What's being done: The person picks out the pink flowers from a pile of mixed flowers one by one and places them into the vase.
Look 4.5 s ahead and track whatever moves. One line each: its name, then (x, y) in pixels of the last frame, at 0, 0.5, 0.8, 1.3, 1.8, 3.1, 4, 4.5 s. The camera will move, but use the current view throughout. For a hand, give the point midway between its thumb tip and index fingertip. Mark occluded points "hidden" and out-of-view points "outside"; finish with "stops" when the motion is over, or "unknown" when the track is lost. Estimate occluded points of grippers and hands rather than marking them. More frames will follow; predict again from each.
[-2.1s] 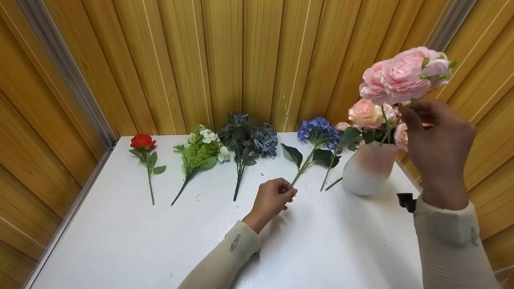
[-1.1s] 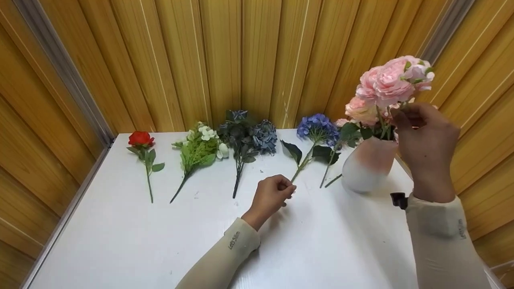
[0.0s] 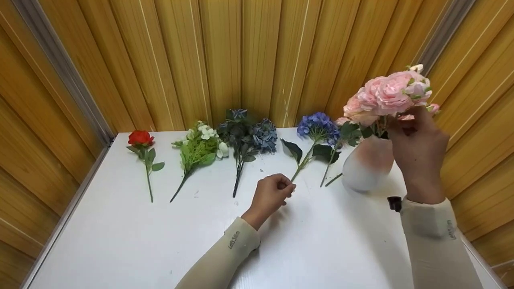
light pink peony stem: (391, 100) (392, 101) (392, 102) (394, 105) (395, 108) (393, 110) (396, 112) (395, 114)
right hand: (401, 113) (398, 114) (397, 117) (396, 120) (395, 122) (395, 120) (395, 121) (390, 122)

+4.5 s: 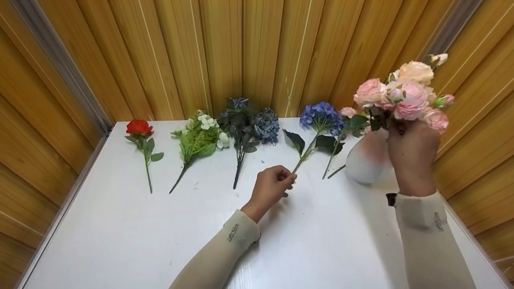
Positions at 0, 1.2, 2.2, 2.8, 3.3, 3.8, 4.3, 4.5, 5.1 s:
light pink peony stem: (405, 105) (408, 106) (412, 103) stops
left hand: (300, 181) (300, 179) (300, 182) (301, 181) (317, 172) (327, 170) stops
right hand: (399, 113) (396, 113) (404, 120) (386, 137) (352, 143) (353, 141) (356, 141) stops

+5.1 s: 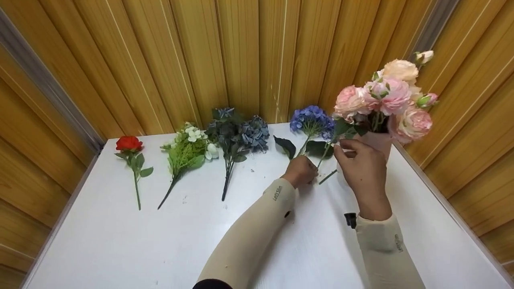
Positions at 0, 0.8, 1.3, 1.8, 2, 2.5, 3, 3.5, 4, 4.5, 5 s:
pink peony stem with two blooms and a bud: (334, 136) (312, 128) (279, 126) (289, 122) (292, 121) (309, 113) (420, 74) (460, 64) (435, 76) (423, 85) (416, 93)
left hand: (321, 178) (297, 187) (287, 198) (294, 208) (295, 209) (302, 203) (302, 199) (301, 199) stops
right hand: (341, 147) (328, 151) (307, 148) (296, 141) (294, 143) (312, 135) (405, 96) (459, 63) (441, 74) (432, 83) (423, 96)

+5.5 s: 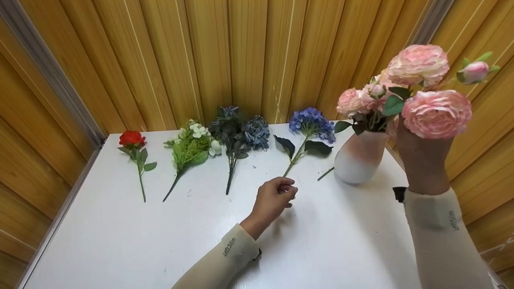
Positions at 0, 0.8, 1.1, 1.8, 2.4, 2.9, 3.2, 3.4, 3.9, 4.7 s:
pink peony stem with two blooms and a bud: (407, 98) (400, 103) (398, 104) (393, 111) (392, 110) (393, 110) (393, 111) (392, 112) (390, 112) (388, 116)
right hand: (414, 101) (409, 109) (406, 109) (398, 116) (401, 112) (402, 112) (399, 114) (396, 114) (393, 115) (389, 119)

